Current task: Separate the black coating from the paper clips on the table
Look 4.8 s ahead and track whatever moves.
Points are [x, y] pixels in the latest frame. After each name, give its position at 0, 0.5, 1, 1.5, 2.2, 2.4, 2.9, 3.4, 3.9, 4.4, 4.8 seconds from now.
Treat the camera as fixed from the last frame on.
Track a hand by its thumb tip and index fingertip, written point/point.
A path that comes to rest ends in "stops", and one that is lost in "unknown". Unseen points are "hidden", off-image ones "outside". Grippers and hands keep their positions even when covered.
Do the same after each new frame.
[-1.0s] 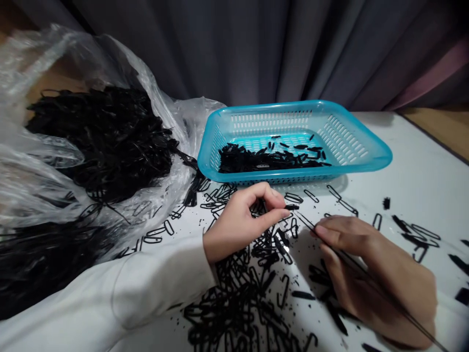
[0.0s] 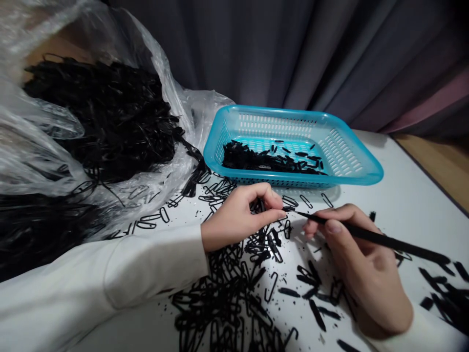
black tweezers: [370, 236] [348, 218] [374, 240] [371, 244] [346, 268] [349, 268] [346, 270] [358, 286] [360, 284] [359, 284] [363, 284]
small black coated clip: [288, 208] [290, 206] [288, 210] [287, 210] [293, 220] [296, 224] [297, 221] [289, 206] stops
left hand: [287, 213]/[275, 212] [287, 213]/[275, 213] [287, 215]/[277, 210] [288, 215]/[279, 209] [293, 225]/[288, 217] [295, 220]/[286, 220] [294, 223]/[290, 221] [285, 208]/[282, 209] [286, 210]/[283, 211] stops
right hand: [329, 223]/[318, 219] [330, 212]/[316, 212] [331, 227]/[321, 220] [326, 229]/[317, 222] [303, 234]/[298, 229] [304, 235]/[301, 234] [306, 234]/[303, 230] [310, 249]/[309, 232] [311, 247]/[308, 232] stops

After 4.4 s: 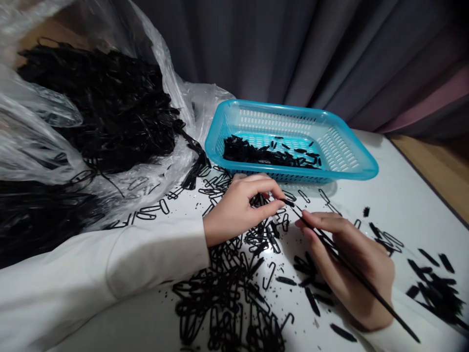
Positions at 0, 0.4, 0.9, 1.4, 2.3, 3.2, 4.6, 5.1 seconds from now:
black tweezers: [353, 270] [357, 270] [353, 273] [352, 281] [345, 287] [354, 278] [358, 272] [365, 279]
left hand: [285, 203]/[283, 204] [285, 204]/[284, 205] [286, 204]/[286, 206] [290, 208]/[290, 209] [292, 213]/[289, 217] [287, 203]/[285, 203] [290, 208]/[292, 209] [288, 204]/[289, 205]
right hand: [308, 236]/[304, 224] [308, 237]/[302, 223] [309, 236]/[300, 226] [311, 239]/[299, 232] [311, 241]/[297, 224] [312, 238]/[304, 226] [319, 233]/[311, 223] [319, 241]/[312, 229]

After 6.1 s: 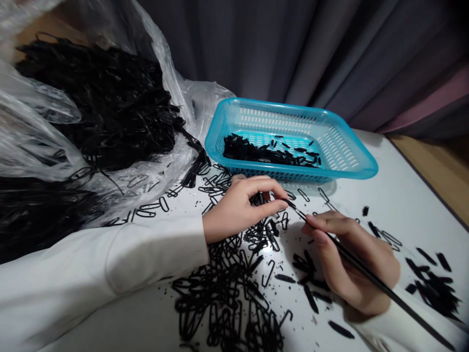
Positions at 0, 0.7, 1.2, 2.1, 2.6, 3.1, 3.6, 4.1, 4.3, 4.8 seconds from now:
black tweezers: [372, 278] [368, 273] [367, 264] [335, 264] [335, 270] [340, 265] [352, 271] [344, 275] [342, 275] [335, 275]
small black coated clip: [290, 203] [292, 203] [291, 206] [293, 220] [294, 225] [297, 218] [298, 212] [298, 223] stops
left hand: [288, 204]/[288, 205] [289, 204]/[287, 205] [289, 206]/[288, 207] [292, 220]/[289, 223] [294, 224]/[290, 227] [294, 217]/[292, 220] [294, 211]/[296, 212] [293, 219]/[295, 222] [292, 220]/[294, 223] [293, 222]/[291, 224]
right hand: [314, 236]/[307, 224] [315, 236]/[307, 223] [317, 226]/[314, 210] [301, 231]/[296, 225] [300, 231]/[298, 231] [304, 226]/[302, 229] [314, 226]/[311, 231] [306, 229]/[301, 221] [305, 230]/[300, 222] [303, 231]/[299, 225]

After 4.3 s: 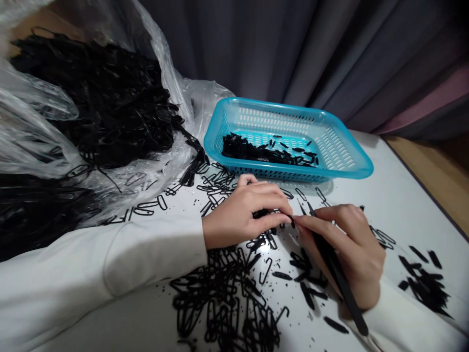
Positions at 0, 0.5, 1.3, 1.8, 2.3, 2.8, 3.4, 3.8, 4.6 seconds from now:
black tweezers: [337, 272] [330, 272] [335, 267] [347, 274] [340, 271] [338, 269] [338, 269] [337, 268] [333, 275]
small black coated clip: [292, 221] [292, 221] [299, 213] [263, 129] hidden hidden hidden hidden hidden
left hand: [290, 218]/[291, 221] [291, 220]/[288, 223] [295, 211]/[295, 213] [260, 142]/[266, 135] [276, 224]/[276, 227] [280, 202]/[276, 207] [278, 209]/[277, 206] [280, 208]/[278, 202] [275, 204]/[270, 200]
right hand: [302, 228]/[297, 220] [300, 229]/[296, 224] [304, 224]/[302, 224] [307, 225]/[306, 229] [304, 231]/[319, 209] [300, 230]/[305, 228] [300, 229]/[303, 228] [298, 230]/[301, 227] [294, 230]/[297, 231]

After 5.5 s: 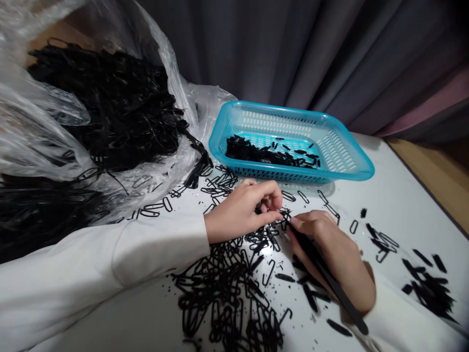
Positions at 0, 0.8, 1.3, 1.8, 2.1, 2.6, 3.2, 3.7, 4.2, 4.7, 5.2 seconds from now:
black tweezers: [326, 275] [340, 275] [337, 274] [332, 275] [333, 279] [345, 283] [341, 282] [344, 281] [366, 268] [356, 239] [359, 249]
left hand: [281, 215]/[275, 211] [278, 209]/[274, 206] [276, 209]/[275, 208] [277, 209]/[277, 211] [279, 211]/[278, 212] [279, 211]/[276, 208] [278, 209]/[277, 207] stops
right hand: [293, 234]/[293, 234] [299, 234]/[300, 238] [297, 235]/[296, 237] [296, 236]/[296, 242] [298, 238]/[296, 249] [305, 234]/[305, 247] [300, 235]/[302, 244] [301, 237]/[303, 243] [304, 231]/[306, 236] [306, 219]/[311, 235] [308, 222]/[310, 227]

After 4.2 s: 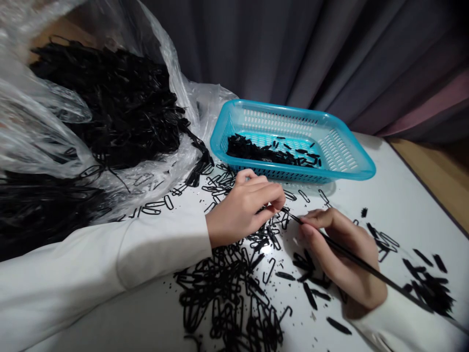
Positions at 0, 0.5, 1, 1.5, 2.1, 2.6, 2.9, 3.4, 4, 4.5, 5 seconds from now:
black tweezers: [366, 267] [357, 238] [359, 248] [360, 249] [359, 246] [360, 254] [354, 249] [352, 250] [370, 284] [371, 273] [370, 277]
small black coated clip: [284, 209] [285, 209] [286, 210] [286, 211] [291, 203] [291, 197] [272, 164] hidden hidden hidden hidden
left hand: [276, 203]/[276, 212] [276, 203]/[275, 212] [278, 204]/[276, 211] [278, 206]/[276, 213] [286, 203]/[286, 201] [284, 197]/[284, 195] [266, 168]/[265, 165] [255, 154]/[255, 144] [266, 232]/[273, 233] [286, 223]/[281, 216] [287, 222]/[284, 217]
right hand: [305, 230]/[306, 234] [307, 218]/[311, 234] [308, 221]/[310, 226] [306, 222]/[307, 229] [311, 215]/[313, 214] [306, 221]/[309, 217] [305, 222]/[309, 218] [303, 221]/[308, 218] [303, 246]/[315, 252] [310, 233]/[319, 244] [311, 231]/[317, 241]

